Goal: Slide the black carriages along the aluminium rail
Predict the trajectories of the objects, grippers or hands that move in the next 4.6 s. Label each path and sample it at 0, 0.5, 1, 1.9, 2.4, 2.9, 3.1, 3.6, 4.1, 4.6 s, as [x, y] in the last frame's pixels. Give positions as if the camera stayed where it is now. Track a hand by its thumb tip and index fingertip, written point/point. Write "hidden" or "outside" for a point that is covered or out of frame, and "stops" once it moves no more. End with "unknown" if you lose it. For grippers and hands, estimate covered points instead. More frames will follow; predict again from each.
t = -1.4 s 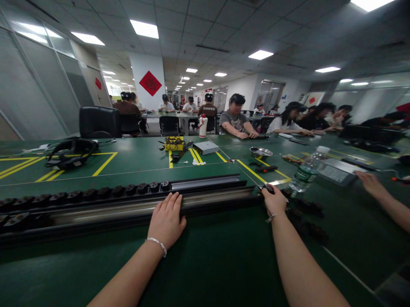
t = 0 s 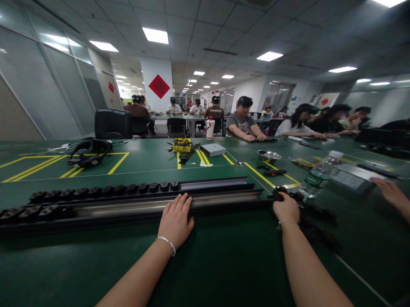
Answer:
left hand: [191, 215]/[192, 198] [154, 209]/[152, 197] [88, 208]/[66, 200] [82, 212]/[72, 208] [81, 213]/[73, 207] [80, 214]/[77, 206] [80, 214]/[76, 207] [78, 215]/[78, 208] [80, 214]/[80, 206] [79, 214]/[81, 206]
right hand: [277, 203]/[278, 193] [237, 192]/[237, 176] [176, 206]/[173, 197] [177, 208]/[175, 201] [177, 208]/[175, 202] stops

